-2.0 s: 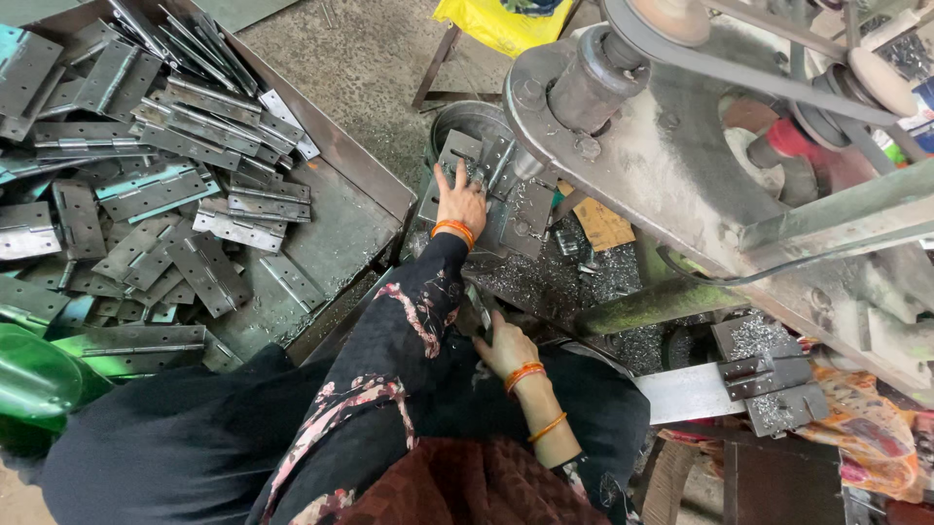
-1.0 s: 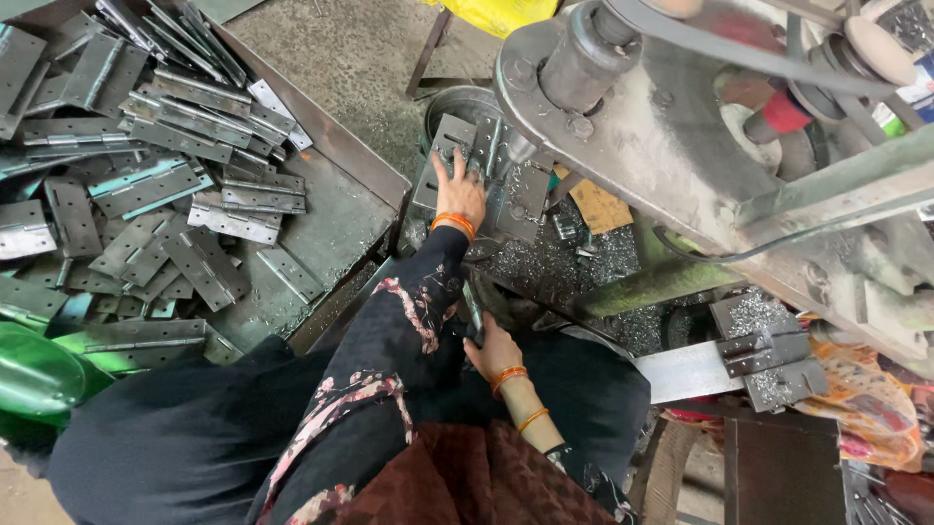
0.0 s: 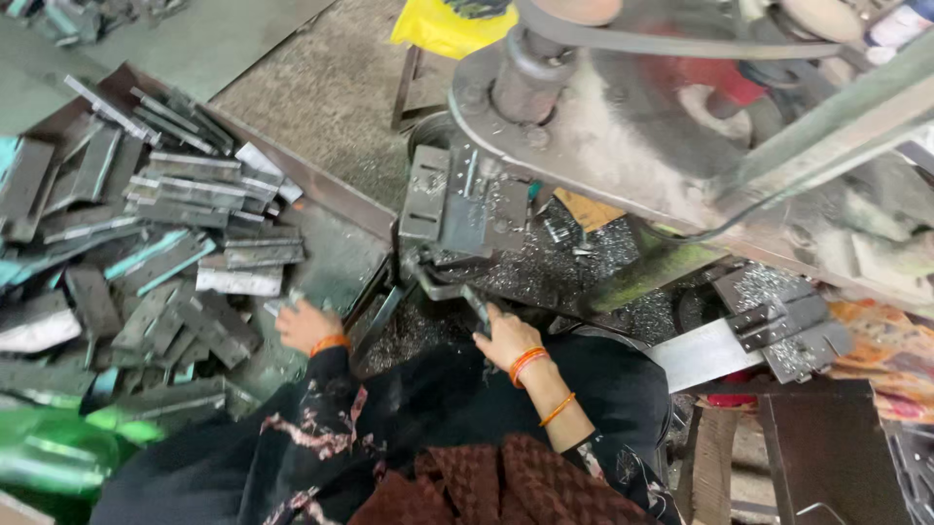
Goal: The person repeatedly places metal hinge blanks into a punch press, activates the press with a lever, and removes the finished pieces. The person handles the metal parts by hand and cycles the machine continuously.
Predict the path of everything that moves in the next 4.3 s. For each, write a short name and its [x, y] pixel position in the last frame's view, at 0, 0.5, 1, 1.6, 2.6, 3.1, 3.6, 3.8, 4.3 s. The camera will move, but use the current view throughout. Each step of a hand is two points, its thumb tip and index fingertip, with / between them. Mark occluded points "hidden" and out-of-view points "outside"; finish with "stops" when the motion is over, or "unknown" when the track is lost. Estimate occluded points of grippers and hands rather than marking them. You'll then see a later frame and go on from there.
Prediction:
bent metal press lever: [467, 293] [479, 284] [482, 285] [470, 285] [457, 312] [452, 313] [454, 311] [459, 309] [454, 325]
gray steel hinge: [285, 306] [329, 288] [321, 292] [414, 236] [456, 212] [453, 193] [457, 187] [456, 182] [460, 180]
left hand: [328, 305]/[300, 302] [332, 312]/[317, 302] [302, 308]/[273, 295] [426, 242]/[403, 213] [447, 252]/[447, 239] [454, 234]/[451, 223] [459, 223]/[458, 215] [459, 230]/[455, 217] [459, 212]/[457, 196]
right hand: [478, 338]/[492, 309] [480, 332]/[496, 298] [481, 334]/[497, 300] [473, 336]/[488, 300] [463, 360]/[482, 327] [461, 360]/[480, 325] [460, 352]/[478, 321] [463, 361]/[483, 333] [458, 363]/[475, 334]

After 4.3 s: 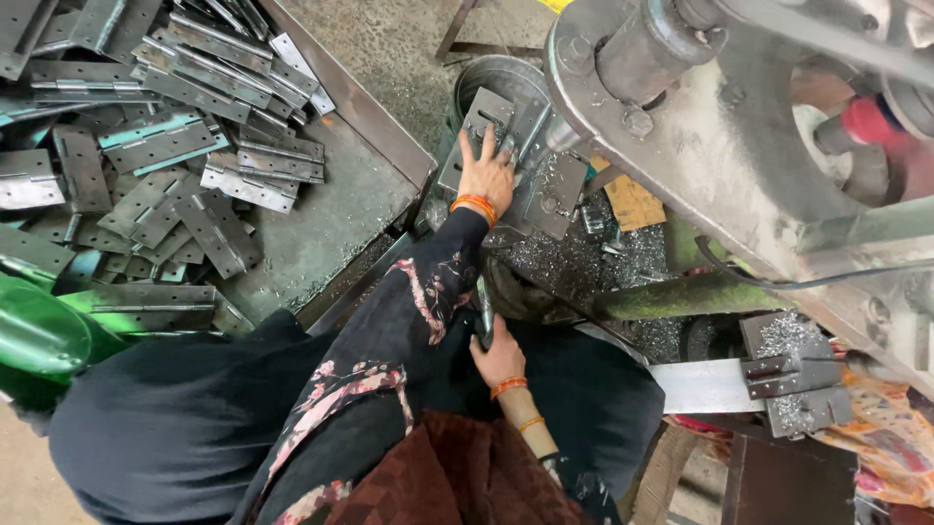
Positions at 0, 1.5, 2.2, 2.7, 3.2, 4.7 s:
bent metal press lever: [482, 296] [506, 276] [498, 274] [491, 287] [491, 285] [500, 272]
gray steel hinge: [530, 140] [533, 230] [506, 183] [521, 175] [521, 163] [533, 137]
left hand: [511, 173]/[512, 153] [509, 223]/[502, 211] [492, 231]/[495, 206] [498, 214]/[499, 206] [499, 201]/[496, 190] [514, 166]/[507, 161]
right hand: [473, 332]/[495, 306] [545, 251]/[566, 234] [507, 268]/[515, 230] [481, 342]/[511, 301] [484, 337]/[512, 302] [497, 325]/[520, 296]

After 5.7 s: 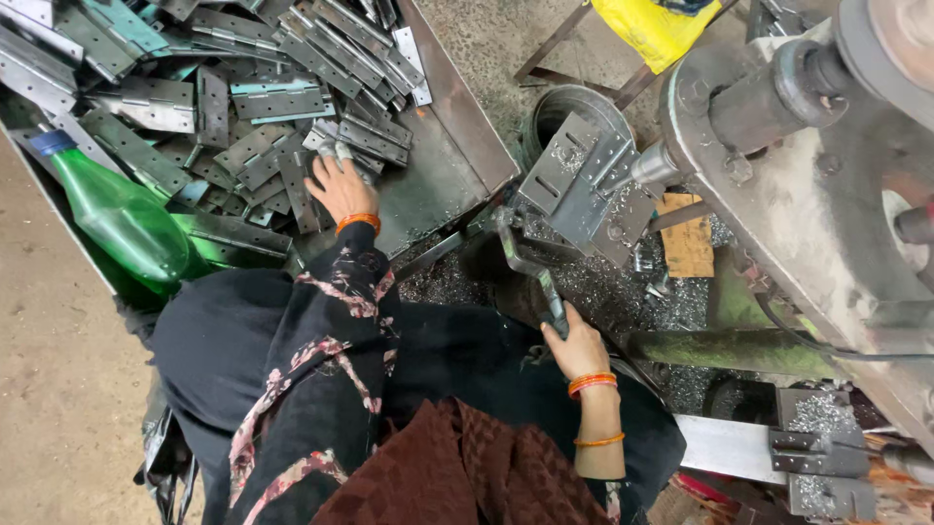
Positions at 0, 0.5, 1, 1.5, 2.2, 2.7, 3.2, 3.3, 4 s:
bent metal press lever: [541, 274] [559, 266] [565, 264] [561, 261] [562, 257] [565, 256] [571, 255] [567, 254] [575, 260]
dark steel hinge: [306, 190] [293, 172] [333, 187] [364, 197] [427, 169] [484, 167] [489, 173] [479, 179] [445, 173]
left hand: [358, 183]/[339, 153] [328, 173]/[293, 145] [361, 195]/[316, 170] [380, 181]/[339, 160] [455, 188]/[427, 156] [499, 185]/[487, 146] [484, 198]/[487, 156] [475, 206]/[475, 158] [434, 204]/[433, 160]
right hand: [545, 325]/[569, 301] [552, 317]/[576, 293] [553, 313]/[576, 293] [547, 307]/[570, 295] [555, 298]/[569, 285] [562, 299]/[569, 286] [565, 299]/[575, 283] [567, 298]/[577, 281] [565, 301]/[586, 284]

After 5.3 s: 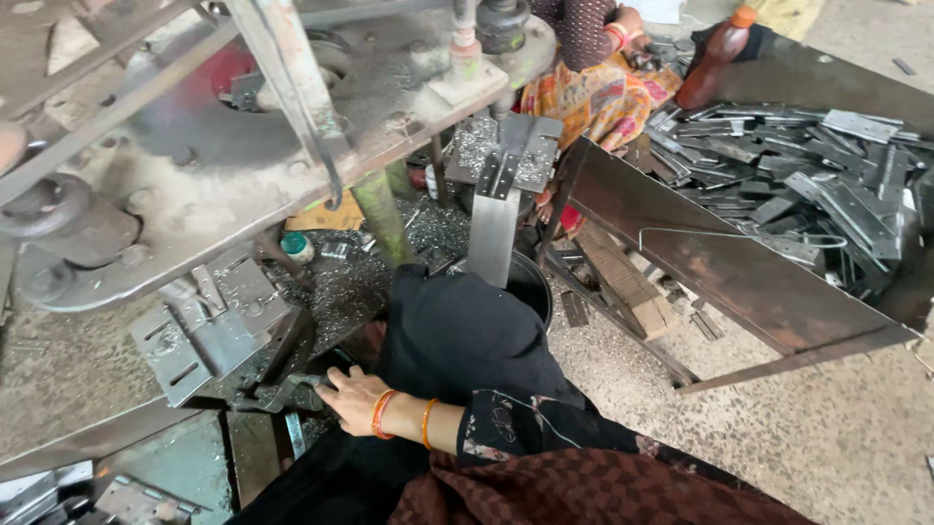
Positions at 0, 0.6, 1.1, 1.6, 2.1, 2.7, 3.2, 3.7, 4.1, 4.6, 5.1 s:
bent metal press lever: [296, 381] [274, 406] [276, 405] [275, 397] [298, 395] [296, 394] [292, 397] [307, 408] [319, 411] [297, 401] [292, 405]
dark steel hinge: [146, 502] [156, 521] [166, 423] [229, 351] [225, 330] [217, 326] [215, 323] [205, 326] [199, 311] [203, 325] [220, 354]
left hand: [220, 473]/[177, 461] outside [177, 429]/[141, 417] [259, 388]/[251, 362] [253, 368]/[252, 347] [241, 360]/[239, 356] [239, 350]/[236, 347] [244, 354]/[235, 353] [228, 340]/[220, 337] [243, 359]/[234, 358] [254, 391]/[250, 383]
right hand: [347, 421]/[319, 385] [346, 436]/[313, 402] [350, 434]/[318, 402] [346, 430]/[318, 394] [353, 420]/[336, 379] [347, 412]/[333, 374] [344, 413]/[334, 379] [354, 428]/[343, 390] [356, 438]/[346, 397] [346, 421]/[338, 386] [344, 423]/[335, 386]

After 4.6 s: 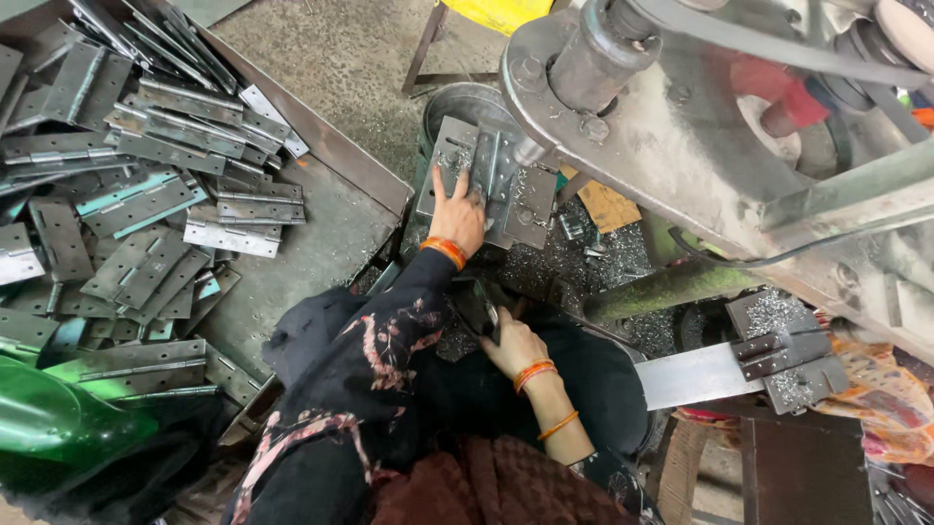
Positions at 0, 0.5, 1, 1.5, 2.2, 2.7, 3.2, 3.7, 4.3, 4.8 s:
bent metal press lever: [480, 292] [479, 292] [484, 285] [485, 279] [488, 283] [483, 277] [475, 311] [476, 313] [474, 313] [480, 302]
dark steel hinge: [492, 168] [490, 208] [492, 200] [498, 216] [521, 218] [487, 204] [484, 199] [488, 181] [491, 163] [492, 152]
left hand: [483, 219]/[474, 209] [473, 253]/[473, 242] [462, 243]/[463, 233] [456, 230]/[457, 214] [461, 200]/[456, 175] [477, 259]/[475, 223] [465, 235]/[469, 223] [482, 217]/[477, 203] [486, 203]/[482, 193] [485, 202]/[477, 189]
right hand: [483, 341]/[501, 312] [483, 342]/[501, 309] [480, 341]/[501, 308] [483, 318]/[503, 292] [534, 254]/[542, 230] [486, 282]/[494, 248] [467, 359]/[489, 322] [472, 358]/[492, 325] [465, 353]/[488, 321] [479, 347]/[496, 313]

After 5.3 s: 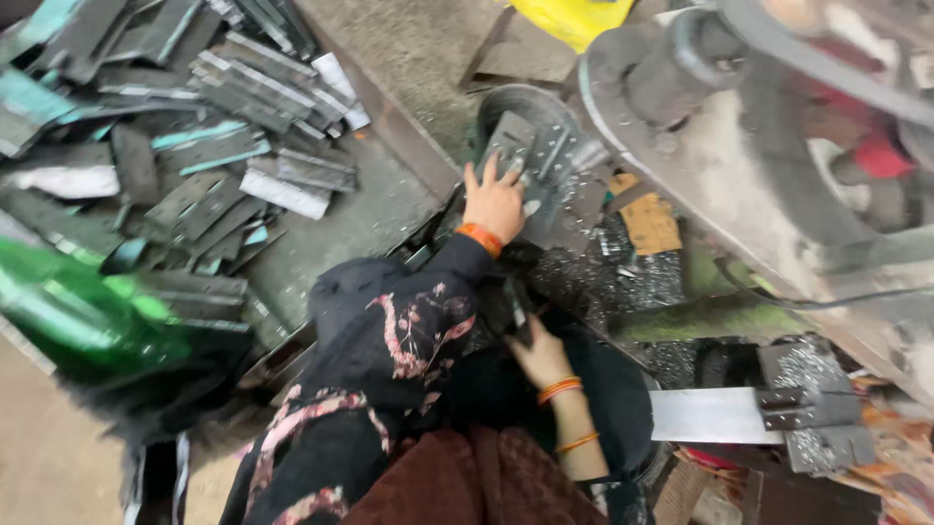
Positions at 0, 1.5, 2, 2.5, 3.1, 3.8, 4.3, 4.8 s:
bent metal press lever: [511, 296] [508, 280] [506, 285] [509, 291] [496, 306] [495, 311] [491, 314] [499, 299]
shiny silver hinge: [285, 190] [292, 224] [525, 225] [528, 196] [531, 186] [531, 180] [538, 169] [539, 156]
left hand: [522, 208]/[520, 188] [283, 223]/[259, 197] [499, 246]/[532, 225] [503, 233]/[509, 222] [509, 229]/[508, 217] [511, 216]/[508, 207] [525, 205]/[521, 195] [525, 195]/[520, 178]
right hand: [509, 340]/[526, 314] [525, 324]/[520, 300] [526, 324]/[520, 303] [525, 323]/[525, 305] [483, 349]/[506, 320] [483, 351]/[509, 319] [478, 352]/[503, 322] [489, 338]/[511, 305]

